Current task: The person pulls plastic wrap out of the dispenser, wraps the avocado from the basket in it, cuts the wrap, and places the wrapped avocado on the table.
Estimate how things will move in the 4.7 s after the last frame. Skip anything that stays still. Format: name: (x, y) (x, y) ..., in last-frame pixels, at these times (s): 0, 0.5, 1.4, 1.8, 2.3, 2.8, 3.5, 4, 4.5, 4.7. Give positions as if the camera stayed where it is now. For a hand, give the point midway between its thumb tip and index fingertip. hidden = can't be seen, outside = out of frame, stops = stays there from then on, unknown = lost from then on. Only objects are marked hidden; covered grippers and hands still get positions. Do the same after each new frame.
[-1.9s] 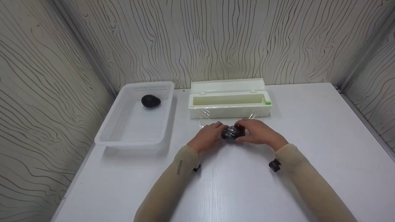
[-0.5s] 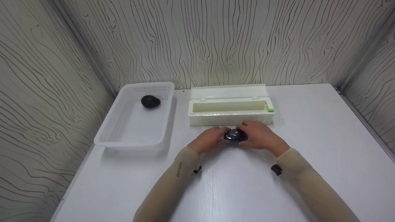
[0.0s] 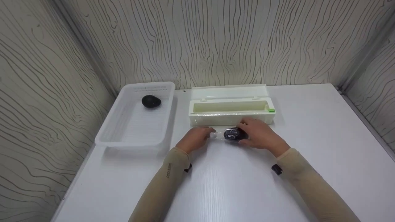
left hand: (217, 139) (232, 143) (234, 144) (234, 144) (233, 142) (205, 110) (197, 106) stops
right hand: (242, 140) (243, 141) (241, 138) (241, 138) (242, 138) (242, 138) (243, 138) (241, 137) (245, 136) (257, 126)

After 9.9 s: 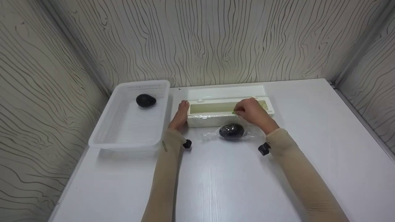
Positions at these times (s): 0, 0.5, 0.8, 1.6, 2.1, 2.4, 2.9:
green slide cutter: (234, 112) (225, 114) (214, 114) (211, 114) (212, 114) (209, 114) (207, 114)
right hand: (239, 117) (229, 118) (218, 118) (216, 119) (217, 119) (214, 119) (211, 118)

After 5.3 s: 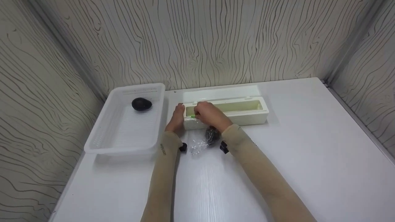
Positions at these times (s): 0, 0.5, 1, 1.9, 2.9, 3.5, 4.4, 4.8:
clear plastic wrap sheet: (202, 139) (202, 139) (202, 139) (202, 139) (202, 139) (202, 139) (189, 144) (193, 143)
green slide cutter: (193, 117) (191, 117) (186, 116) (187, 117) (184, 116) (189, 118) stops
right hand: (201, 122) (198, 122) (194, 122) (195, 123) (194, 123) (202, 128) (192, 131) (193, 132)

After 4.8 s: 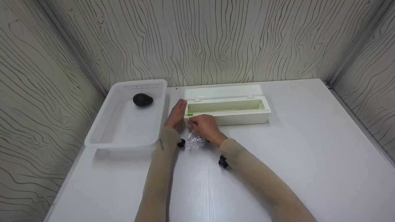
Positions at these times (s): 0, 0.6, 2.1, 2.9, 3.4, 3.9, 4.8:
clear plastic wrap sheet: (196, 140) (196, 140) (209, 140) (214, 141) (214, 141) (215, 142) (217, 140)
green slide cutter: (190, 115) (190, 115) (190, 115) (190, 115) (190, 115) (201, 115) (190, 117)
left hand: (192, 108) (195, 107) (195, 109) (195, 109) (196, 108) (201, 111) (196, 112)
right hand: (194, 129) (193, 129) (202, 130) (207, 135) (204, 134) (207, 135) (208, 133)

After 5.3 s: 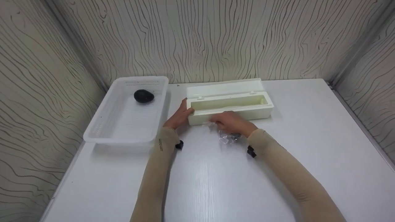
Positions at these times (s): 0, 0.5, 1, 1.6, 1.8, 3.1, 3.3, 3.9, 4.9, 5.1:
clear plastic wrap sheet: (226, 136) (227, 136) (228, 133) (228, 127) (227, 125) (230, 129) (232, 129) (234, 129) (231, 133) (229, 134)
left hand: (196, 109) (196, 108) (194, 104) (195, 103) (195, 104) (231, 135) (232, 136) (231, 136) (234, 143) (235, 144)
right hand: (217, 128) (219, 129) (225, 125) (240, 133) (240, 132) (237, 137) (237, 136) (237, 136) (242, 138) (242, 139)

